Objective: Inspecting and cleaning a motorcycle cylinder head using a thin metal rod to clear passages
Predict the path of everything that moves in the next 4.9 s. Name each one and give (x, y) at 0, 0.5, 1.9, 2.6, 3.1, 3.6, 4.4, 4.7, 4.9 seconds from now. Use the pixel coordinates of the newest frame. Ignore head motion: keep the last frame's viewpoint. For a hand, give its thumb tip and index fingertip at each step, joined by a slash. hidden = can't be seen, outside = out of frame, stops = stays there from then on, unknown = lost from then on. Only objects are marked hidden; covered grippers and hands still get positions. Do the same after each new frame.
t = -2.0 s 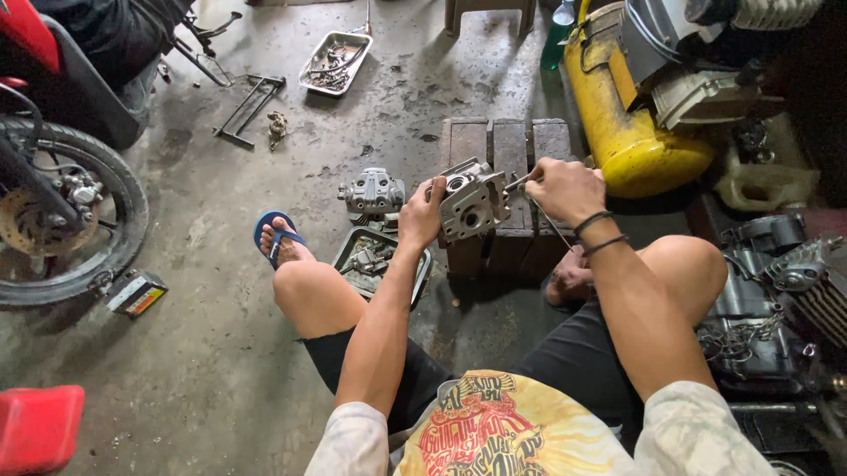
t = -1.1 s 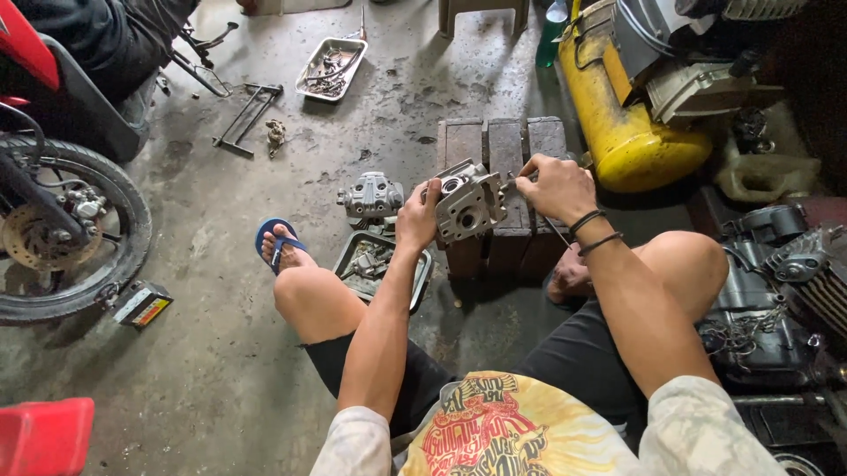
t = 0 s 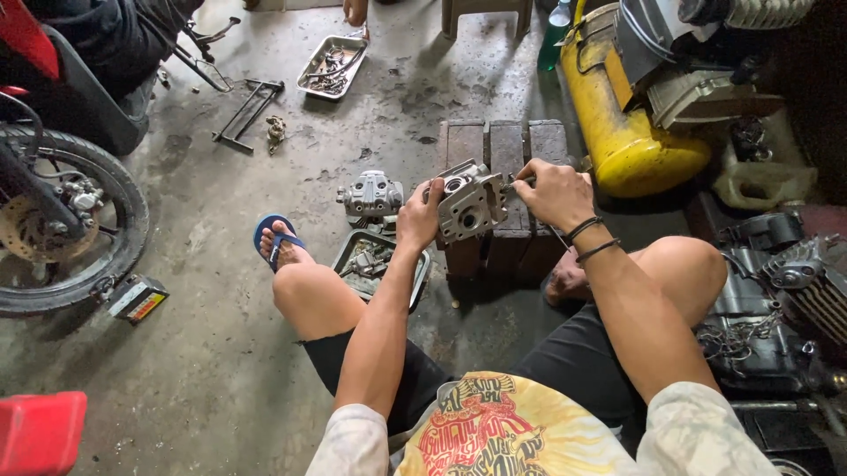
right hand: (519, 182)/(521, 178) (525, 183)/(527, 180) (524, 191)/(526, 187) (520, 195)/(521, 190) (522, 193)/(522, 192) (516, 199)/(518, 198) (514, 199)/(516, 197) (516, 198)/(518, 197) (519, 191)/(521, 187)

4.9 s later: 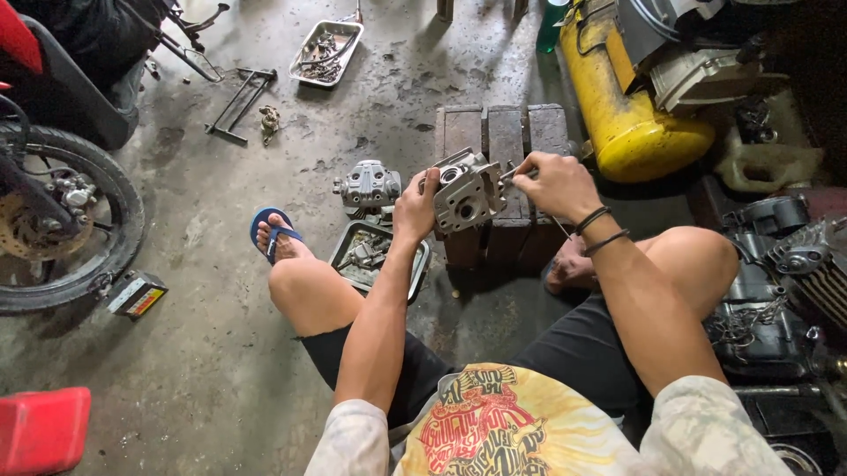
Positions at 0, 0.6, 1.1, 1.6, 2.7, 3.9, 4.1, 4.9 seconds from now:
grey aluminium cylinder head: (467, 193) (455, 184) (447, 182) (451, 182) (446, 179) stops
thin metal rod: (533, 194) (512, 172) (486, 159) (512, 166) (514, 170) (512, 170) (495, 174) (510, 170)
left hand: (437, 170)/(433, 172) (418, 163)/(422, 176) (409, 172)/(420, 197) (409, 167)/(418, 188) (427, 171)/(417, 185) (412, 172)/(408, 178) stops
right hand: (517, 180)/(518, 175) (507, 170)/(510, 163) (491, 162)/(485, 155) (505, 160)/(510, 157) (510, 170)/(510, 165) (473, 188)/(475, 184) (484, 180)/(486, 175) (475, 195)/(477, 190)

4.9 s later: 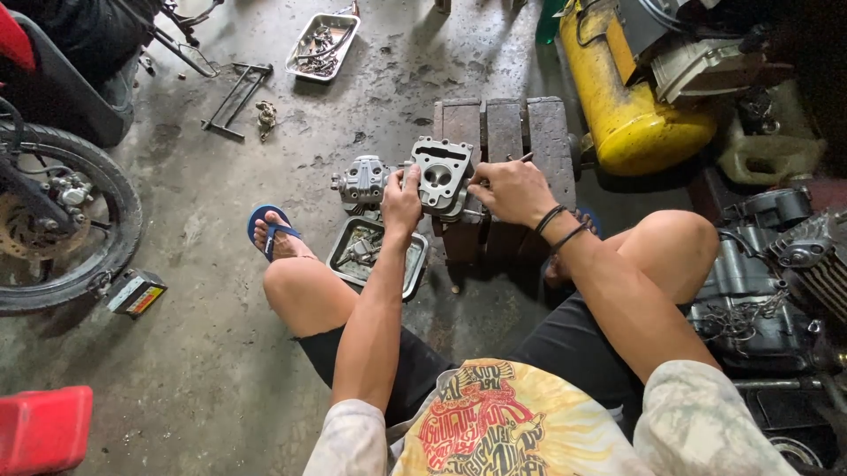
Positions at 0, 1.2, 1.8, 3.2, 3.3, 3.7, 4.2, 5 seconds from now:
thin metal rod: (510, 164) (493, 172) (506, 167) stops
right hand: (474, 189)/(477, 184) (482, 174)/(484, 170) (481, 177)/(485, 172) (477, 179)/(479, 176) (480, 178)/(482, 173) (479, 174)/(484, 173) (473, 185)/(480, 184) (481, 172)/(487, 170)

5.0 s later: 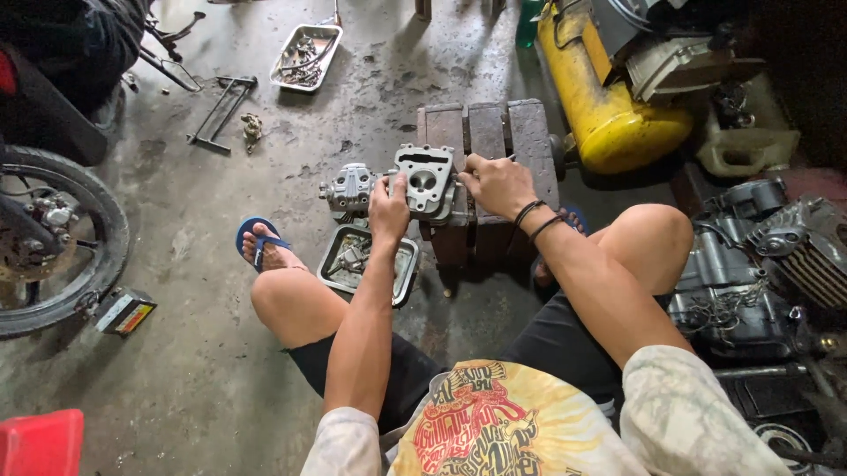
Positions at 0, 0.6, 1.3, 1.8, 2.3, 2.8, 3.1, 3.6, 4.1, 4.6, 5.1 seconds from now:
thin metal rod: (494, 165) (493, 166) (495, 165) (497, 166) (494, 165) (479, 169) (477, 168) (476, 176) (481, 171) (475, 171) (475, 177)
right hand: (464, 176)/(471, 174) (461, 179)/(465, 176) (458, 184)/(463, 180) (463, 183)/(467, 181) (460, 181)/(466, 180) (469, 167)/(472, 169) (468, 168)/(469, 170) (478, 170)/(480, 171) (463, 175)/(464, 174) (467, 171)/(471, 172) (485, 162)/(490, 161)

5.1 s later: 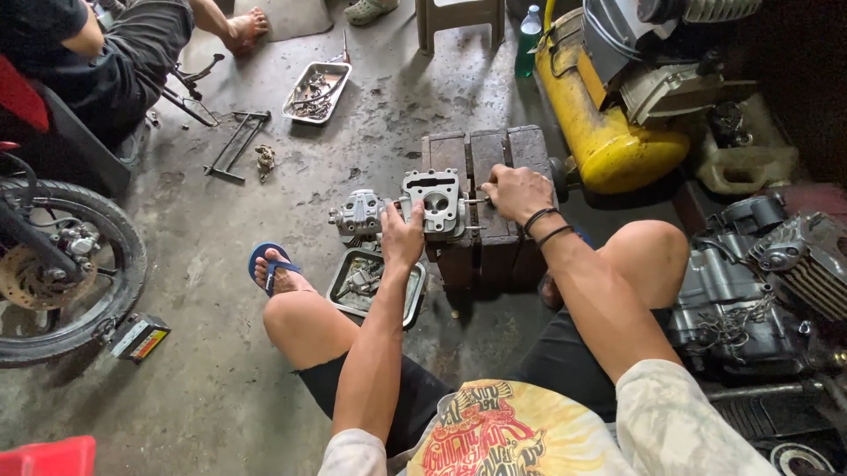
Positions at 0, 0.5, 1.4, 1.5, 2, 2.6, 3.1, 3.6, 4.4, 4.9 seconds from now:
right hand: (488, 186)/(493, 184) (472, 197)/(476, 197) (471, 190)/(472, 191) (472, 188)/(473, 189) (484, 190)/(487, 190) (466, 191)/(468, 190) (470, 193)/(472, 192) (485, 189)/(487, 188) (472, 191)/(472, 192) (489, 185)/(491, 186)

